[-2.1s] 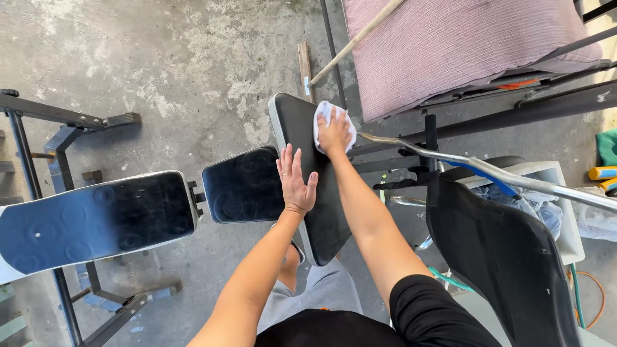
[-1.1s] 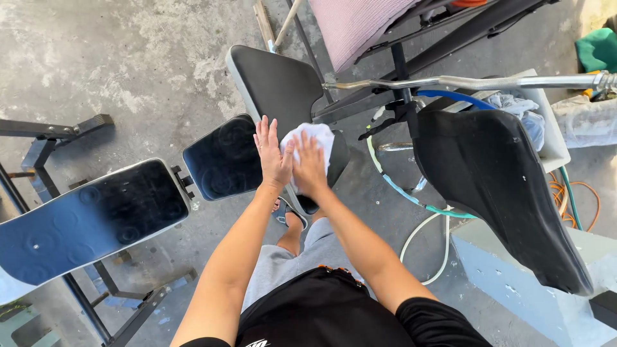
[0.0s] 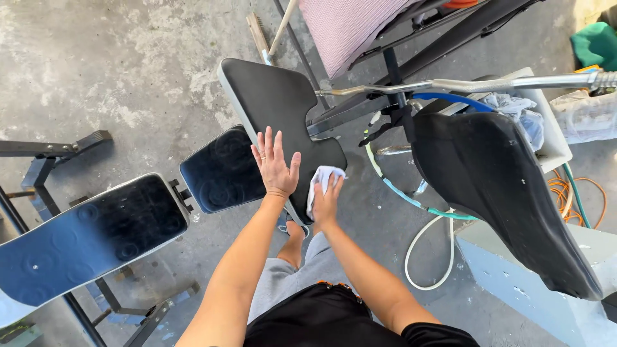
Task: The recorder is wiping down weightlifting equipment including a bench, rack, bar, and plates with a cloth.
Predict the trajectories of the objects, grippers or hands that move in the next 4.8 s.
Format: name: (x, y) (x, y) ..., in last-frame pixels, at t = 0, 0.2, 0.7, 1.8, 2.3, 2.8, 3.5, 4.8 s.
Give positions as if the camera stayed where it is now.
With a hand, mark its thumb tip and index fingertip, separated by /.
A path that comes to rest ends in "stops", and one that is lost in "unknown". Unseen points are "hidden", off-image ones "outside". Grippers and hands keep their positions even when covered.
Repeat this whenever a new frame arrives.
white cleaning cloth: (325, 185) (333, 159) (309, 185) (250, 106) (251, 79) (288, 113) (271, 83) (337, 106)
left hand: (298, 153)/(278, 132) (298, 151)/(279, 132) (279, 154)/(266, 129) (244, 160)/(224, 147) (253, 142)/(227, 132) (257, 145)/(234, 132) (254, 142)/(234, 131) (284, 131)/(264, 109)
right hand: (318, 186)/(333, 173) (326, 156)/(342, 148) (287, 198)/(296, 170) (239, 125)/(242, 86) (245, 76)/(252, 77) (270, 117)/(286, 103) (257, 82)/(270, 69) (335, 116)/(330, 102)

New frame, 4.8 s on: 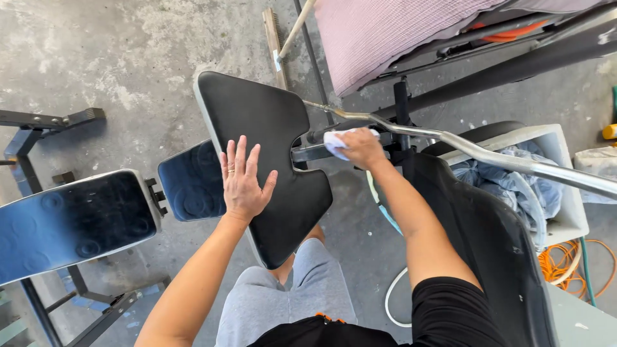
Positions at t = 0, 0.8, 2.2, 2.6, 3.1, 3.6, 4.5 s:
white cleaning cloth: (342, 142) (335, 147) (295, 198) (320, 188) (276, 240) (232, 126) (251, 241)
left hand: (274, 173)/(256, 146) (275, 174)/(258, 148) (256, 260)/(251, 243) (234, 266)/(227, 252) (226, 265)/(218, 250) (223, 259)/(211, 247) (220, 284)/(208, 269)
right hand: (338, 152)/(335, 135) (337, 152)/(336, 144) (281, 209)/(290, 187) (313, 182)/(326, 173) (260, 261)/(269, 236) (215, 147)/(211, 107) (244, 245)/(245, 221)

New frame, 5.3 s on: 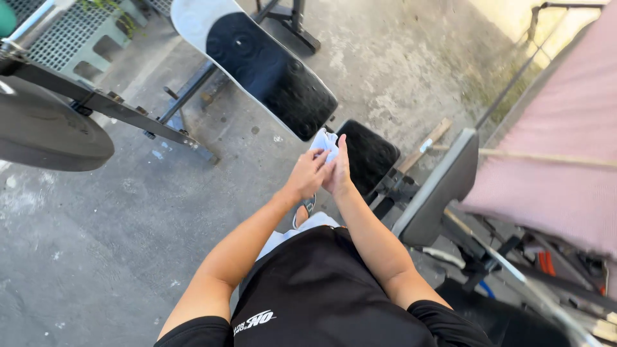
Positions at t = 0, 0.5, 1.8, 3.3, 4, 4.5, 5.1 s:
white cleaning cloth: (325, 145) (216, 47) outside outside outside outside outside
left hand: (328, 166)/(327, 151) (150, 67)/(137, 55) (87, 8)/outside outside outside outside outside
right hand: (344, 141)/(316, 142) (218, 45)/(212, 30) outside outside outside outside outside

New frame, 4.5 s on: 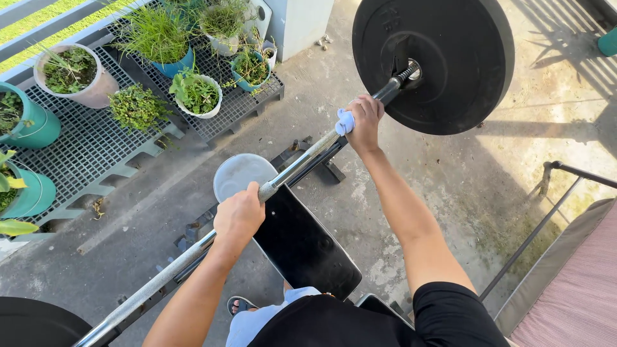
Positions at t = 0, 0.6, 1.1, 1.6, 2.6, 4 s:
white cleaning cloth: (345, 122) (339, 121) (368, 145) (385, 81) (296, 149) (182, 286)
left hand: (261, 201)/(253, 198) (255, 198)/(248, 195) (264, 201)/(246, 182) (272, 199)/(253, 197) (261, 205)/(231, 175) outside
right hand: (346, 117)/(349, 111) (334, 115)/(339, 110) (368, 151)/(366, 133) (401, 69)/(387, 67) (301, 139)/(295, 137) (198, 294)/(178, 266)

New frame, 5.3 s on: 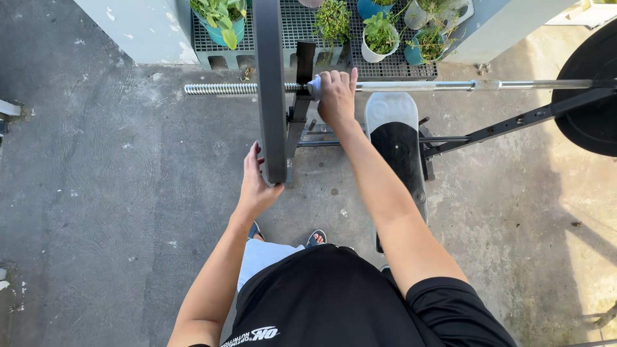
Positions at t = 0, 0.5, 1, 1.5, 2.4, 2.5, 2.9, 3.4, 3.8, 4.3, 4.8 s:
white cleaning cloth: (316, 88) (320, 78) (315, 61) (313, 64) (267, 142) (276, 151) (290, 139) (286, 94) (297, 10) (275, 159) (252, 2)
black round weight plate: (272, 87) (272, 87) (272, 87) (272, 87) (272, 87) (272, 87) (272, 87) (272, 87) (298, 82) (290, 98) (274, 103)
left hand: (282, 182)/(252, 144) (220, 124)/(207, 97) (233, 72)/(228, 67) (230, 68)/(223, 72) (198, 88)/(195, 85) (199, 93)/(196, 88) (197, 82)/(195, 77) (215, 35)/(219, 12) (270, 27)/outside (257, 22)/outside (239, 30)/outside
right hand: (328, 94)/(323, 77) (330, 86)/(327, 70) (322, 72)/(335, 42) (314, 66)/(312, 54) (261, 162)/(275, 119) (269, 160)/(288, 128) (288, 154)/(295, 140) (275, 97)/(308, 87) (277, 35)/(317, 14) (264, 142)/(294, 155) (233, 28)/(266, 16)

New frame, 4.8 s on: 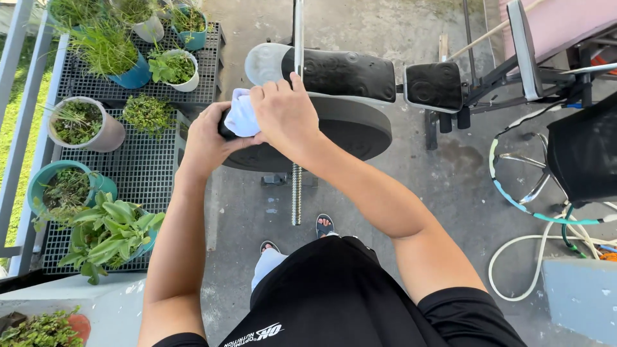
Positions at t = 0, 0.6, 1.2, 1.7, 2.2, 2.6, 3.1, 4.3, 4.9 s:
white cleaning cloth: (243, 114) (391, 114) (389, 119) (288, 105) (370, 108) (317, 92) (351, 86) (254, 85) (269, 84)
black round weight plate: (307, 133) (307, 121) (308, 124) (314, 135) (303, 130) (307, 125) (317, 117) (286, 132) (301, 124)
left hand: (254, 143)/(228, 104) (251, 119)/(238, 97) (271, 118)/(260, 88) (278, 121)/(267, 95) (247, 127)/(234, 105) (258, 124)/(244, 95) (279, 92)/(271, 72) (239, 138)/(225, 109) (256, 104)/(263, 86)
right hand: (260, 144)/(264, 99) (364, 132)/(386, 99) (401, 114)/(397, 107) (287, 103)/(293, 79) (383, 101)/(379, 89) (309, 100)/(323, 75) (362, 81)/(369, 70) (250, 84)/(260, 69) (262, 83)/(271, 71)

